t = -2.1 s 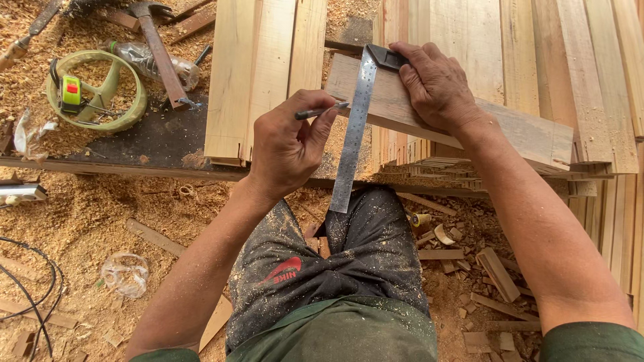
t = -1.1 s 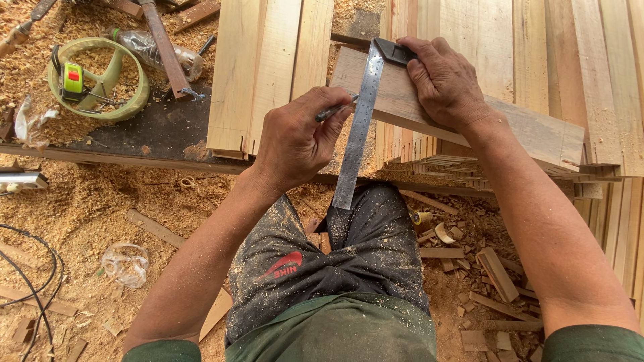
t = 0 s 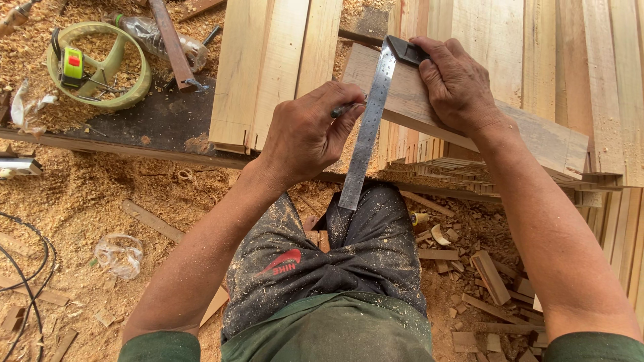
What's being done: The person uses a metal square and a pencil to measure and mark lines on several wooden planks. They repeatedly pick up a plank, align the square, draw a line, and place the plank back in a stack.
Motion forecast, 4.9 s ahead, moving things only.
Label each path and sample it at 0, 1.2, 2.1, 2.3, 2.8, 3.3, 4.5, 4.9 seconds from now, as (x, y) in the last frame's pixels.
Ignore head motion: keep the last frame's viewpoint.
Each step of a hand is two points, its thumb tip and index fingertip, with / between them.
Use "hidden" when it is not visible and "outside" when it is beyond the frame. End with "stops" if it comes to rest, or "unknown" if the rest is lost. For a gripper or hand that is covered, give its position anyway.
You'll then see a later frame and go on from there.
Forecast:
metal try square with black handle: (371, 111) (372, 111) (510, 161) (544, 246) (387, 304) (372, 292) (353, 280) (351, 280)
dark pencil: (344, 109) (369, 68) (360, 51) (419, 74) (393, 118) (250, 109) hidden (398, 69)
greyish-brown slotted plank: (463, 113) (468, 112) (456, 121) (489, 143) (467, 137) (307, 70) (355, 51) (355, 51)
pale yellow slotted plank: (471, 22) (471, 22) (471, 22) (471, 22) (471, 22) (471, 22) (471, 22) (465, 45)
left hand: (361, 110)/(361, 99) (380, 71)/(381, 64) (372, 78)/(346, 82) (408, 129)/(393, 82) (378, 161)/(362, 131) (284, 126)/(254, 132) (401, 170)/(396, 120) (415, 115)/(398, 84)
right hand: (425, 60)/(416, 40) (424, 61)/(416, 42) (545, 133)/(553, 132) (561, 207)/(562, 211) (390, 265)/(389, 263) (375, 263)/(376, 261) (366, 260)/(368, 255) (366, 260)/(368, 255)

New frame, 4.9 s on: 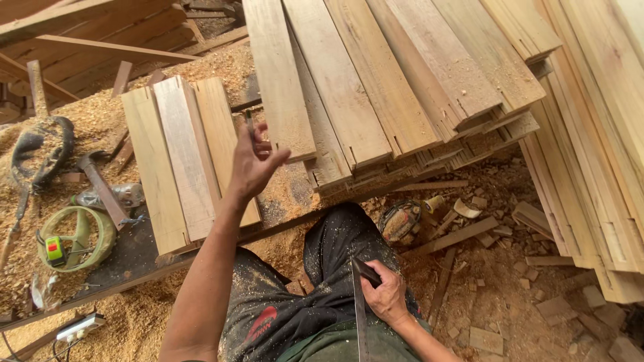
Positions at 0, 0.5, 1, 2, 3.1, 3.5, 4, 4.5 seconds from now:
metal try square with black handle: (359, 302) (354, 301) (352, 304) (348, 308) (369, 198) (359, 158) (383, 153) (324, 140)
dark pencil: (250, 126) (311, 115) (290, 113) (283, 172) (299, 153) (297, 132) (366, 118) (277, 67)
pale yellow slotted plank: (279, 72) (288, 86) (296, 91) (334, 149) (330, 155) (328, 142) (378, 133) (404, 132)
left hand: (289, 144)/(266, 130) (307, 146)/(293, 133) (312, 149)/(288, 135) (295, 193)/(280, 177) (295, 181)/(298, 161) (293, 167)/(293, 149) (351, 152)/(346, 135) (285, 85)/(273, 100)
right hand: (362, 274)/(364, 268) (356, 274)/(361, 268) (356, 273)/(361, 268) (355, 278)/(361, 273) (399, 156)/(406, 145) (391, 121)/(397, 113) (415, 112)/(419, 102) (353, 96)/(358, 93)

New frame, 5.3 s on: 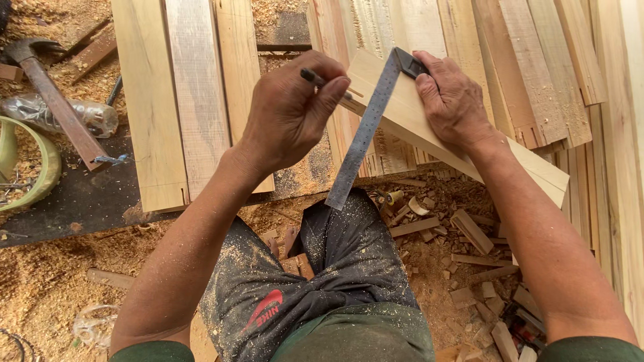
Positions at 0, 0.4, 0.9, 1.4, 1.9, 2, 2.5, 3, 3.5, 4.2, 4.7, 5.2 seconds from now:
metal try square with black handle: (372, 116) (376, 117) (372, 116) (374, 115) (374, 113) (373, 114) (373, 115) (374, 118) (460, 56) (568, 161) (452, 102) (418, 122)
dark pencil: (322, 83) (339, 98) (347, 102) (350, 95) (354, 76) (350, 86) (338, 76) (363, 71) outside hidden hidden (509, 177)
pale yellow slotted plank: (451, 129) (450, 127) (451, 125) (453, 125) (450, 123) (449, 123) (446, 121) (456, 129) (518, 148) (518, 148) (518, 148) (432, 85)
left hand: (344, 84)/(340, 92) (359, 97)/(355, 99) (368, 103)/(360, 106) (372, 93)/(367, 92) (372, 83)/(359, 94) (366, 85)/(356, 96) (357, 78)/(356, 81) (380, 73)/(375, 74) (411, 14)/(397, 56) unknown
right hand: (422, 76)/(419, 55) (424, 75)/(421, 56) (421, 74)/(417, 54) (421, 74)/(416, 55) (421, 72)/(415, 56) (421, 72)/(415, 55) (418, 73)/(413, 56) (417, 74)/(411, 62) (528, 84)/(528, 67) (524, 210)/(491, 166) (533, 245)/(517, 219) (510, 161)/(496, 155)

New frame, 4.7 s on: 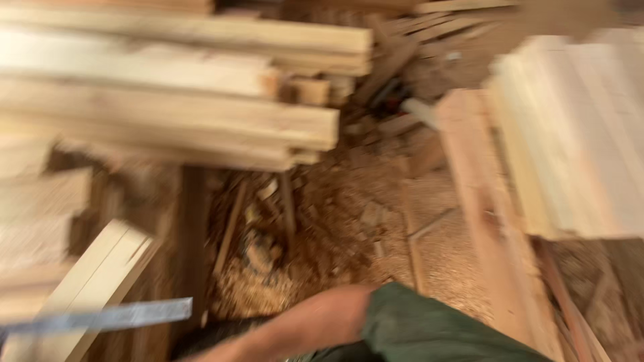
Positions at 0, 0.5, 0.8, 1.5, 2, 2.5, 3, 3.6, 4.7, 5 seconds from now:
metal try square with black handle: (80, 320) outside outside outside (107, 360) stops
dark pencil: hidden (142, 268) (127, 284) (107, 290) (88, 326) (89, 339) (86, 343) (102, 341) (96, 341) (102, 344)
pale yellow slotted plank: (75, 307) outside outside outside outside outside outside stops
left hand: (77, 280)/(74, 272) outside outside outside/(15, 361) outside/(28, 348) outside/(26, 348) outside/(26, 348) outside/(28, 345) outside/(30, 346) outside/(26, 352)
right hand: (170, 320)/(157, 315) (114, 290)/(122, 282) (105, 301)/(134, 302) (85, 316)/(106, 300) (59, 336)/(85, 328) (41, 361)/(78, 347) outside/(72, 354) outside/(120, 341) outside/(81, 356) (52, 358)/(99, 351)

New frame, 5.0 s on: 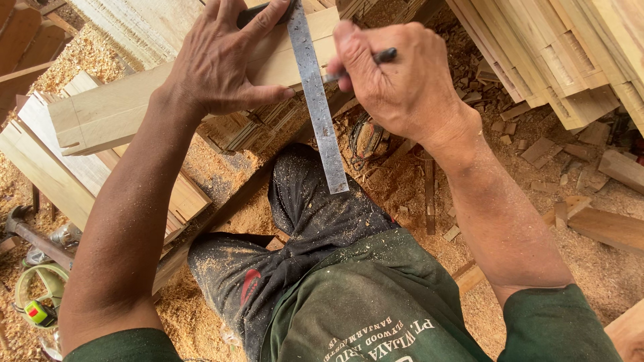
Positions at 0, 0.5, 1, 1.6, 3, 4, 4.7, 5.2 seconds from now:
metal try square with black handle: (311, 80) (314, 81) (296, 69) (281, 107) (224, 343) (262, 328) (291, 285) (290, 289)
dark pencil: (360, 66) (344, 19) (387, 25) outside hidden hidden (214, 328) (234, 334)
pale yellow slotted plank: (200, 84) (202, 85) (218, 80) (236, 73) (292, 275) (276, 287) (281, 287) (274, 293)
left hand: (288, 103)/outside (292, 103)/(281, 0) (284, 103)/outside (268, 110)/(217, 59) (208, 299)/(209, 279) (256, 285)/(257, 282) (234, 356)/(221, 336) (241, 354)/(242, 339)
right hand: (343, 31)/(338, 68) outside/(317, 16) outside outside/(356, 16) (239, 278)/(217, 260) (287, 257)/(286, 255) (269, 250)/(268, 239) (265, 256)/(258, 244)

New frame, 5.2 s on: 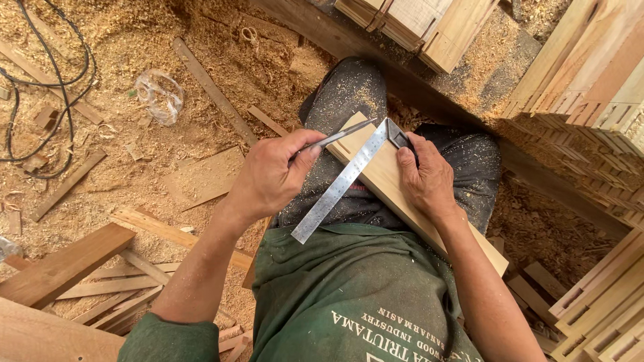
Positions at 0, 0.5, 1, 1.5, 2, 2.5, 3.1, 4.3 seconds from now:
metal try square with black handle: (350, 173) (353, 172) (354, 172) (354, 171) (353, 173) (353, 173) (351, 158) (506, 282)
dark pencil: (337, 136) (339, 147) (348, 153) (348, 153) (348, 153) (348, 154) (378, 177) (525, 290)
pale yellow slotted plank: (416, 197) (417, 194) (418, 193) (418, 192) (419, 193) (425, 198) (427, 202) (514, 266)
left hand: (316, 150)/(321, 141) (324, 165)/(325, 143) (331, 169)/(329, 159) (319, 177)/(319, 172) (350, 137)/(349, 133) (327, 152)/(316, 156) (350, 176)/(342, 189) (419, 268)/(473, 235)
right hand: (403, 150)/(406, 134) (404, 148)/(407, 135) (405, 148)/(410, 134) (407, 149)/(409, 135) (406, 151)/(410, 137) (403, 151)/(408, 137) (394, 154)/(411, 133) (512, 279)/(503, 249)

